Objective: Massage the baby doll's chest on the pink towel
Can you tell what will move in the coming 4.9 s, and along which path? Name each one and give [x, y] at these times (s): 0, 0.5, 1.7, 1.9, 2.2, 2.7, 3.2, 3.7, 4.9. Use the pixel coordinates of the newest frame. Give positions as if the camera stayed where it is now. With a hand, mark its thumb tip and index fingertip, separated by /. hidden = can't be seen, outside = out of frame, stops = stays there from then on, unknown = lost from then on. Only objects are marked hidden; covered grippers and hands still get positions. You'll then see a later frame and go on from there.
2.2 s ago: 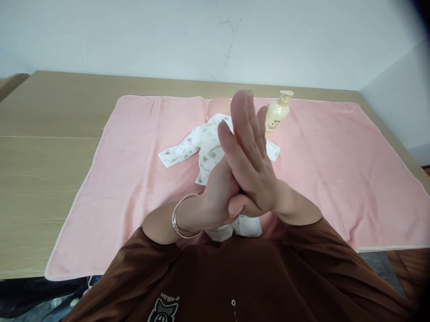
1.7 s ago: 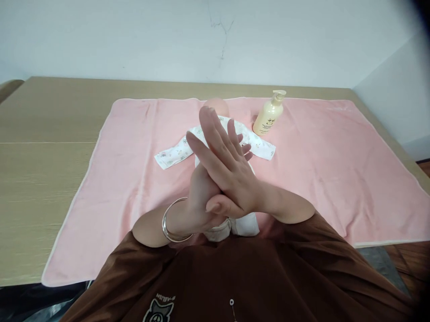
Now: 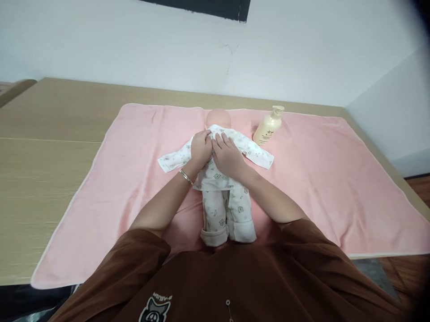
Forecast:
left hand: [207, 137]/[213, 133] [208, 138]/[213, 133] [218, 142]/[216, 134] stops
right hand: [215, 152]/[212, 139] [216, 149]/[212, 136] [226, 144]/[225, 139] [227, 141]/[228, 135] [229, 143]/[227, 145] [226, 144]/[226, 142] [226, 147]/[225, 148] [223, 142]/[225, 131] [222, 146]/[222, 133]

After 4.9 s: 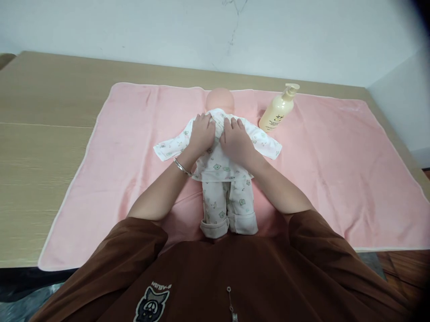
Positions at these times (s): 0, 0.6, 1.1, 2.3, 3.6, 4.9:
right hand: [223, 133]/[224, 118] [226, 132]/[225, 127] [225, 129]/[227, 119] [226, 132]/[224, 129] [225, 123]/[230, 115] [227, 128]/[225, 128]

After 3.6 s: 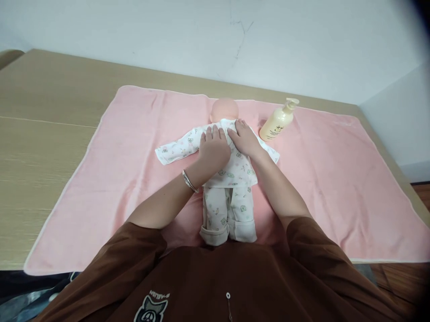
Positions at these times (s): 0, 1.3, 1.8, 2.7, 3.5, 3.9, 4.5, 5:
left hand: [225, 142]/[220, 128] [225, 139]/[219, 127] [224, 138]/[219, 128] [219, 132]/[221, 129] [205, 106]/[200, 95] [203, 108]/[200, 97] [224, 111]/[217, 95] [268, 77]/[279, 79]
right hand: [229, 130]/[233, 123] [230, 135]/[228, 135] [231, 133]/[230, 136] [229, 139]/[226, 135] [222, 137]/[220, 120] [222, 136]/[220, 122] [232, 136]/[228, 118] [298, 99]/[301, 81]

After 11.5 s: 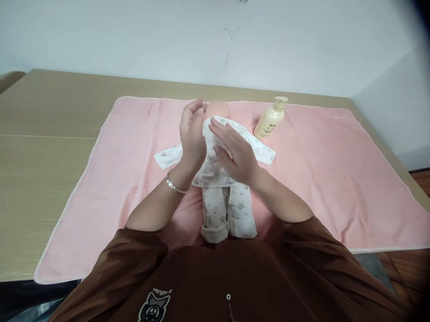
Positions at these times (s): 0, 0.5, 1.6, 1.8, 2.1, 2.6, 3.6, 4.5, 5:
left hand: [198, 114]/[202, 106] [206, 129]/[213, 126] [207, 127]/[213, 124] [209, 128]/[213, 122] [205, 128]/[210, 120] [214, 131]/[214, 127] [218, 132]/[217, 130] [219, 137]/[215, 127] [214, 135]/[214, 131]
right hand: [216, 150]/[202, 132] [222, 137]/[226, 125] [222, 143]/[217, 131] [222, 137]/[215, 129] [219, 144]/[216, 132] [223, 139]/[224, 127] [222, 140]/[221, 129] [225, 133]/[227, 123] [224, 141]/[224, 138]

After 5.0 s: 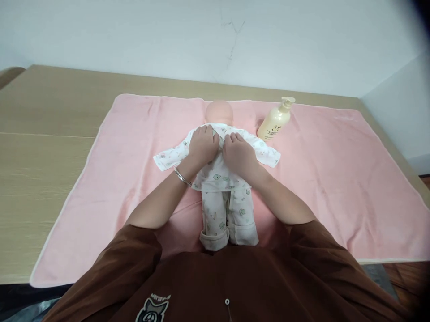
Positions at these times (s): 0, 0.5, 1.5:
right hand: [227, 144]/[226, 140] [226, 143]/[225, 138] [227, 133]/[230, 122]

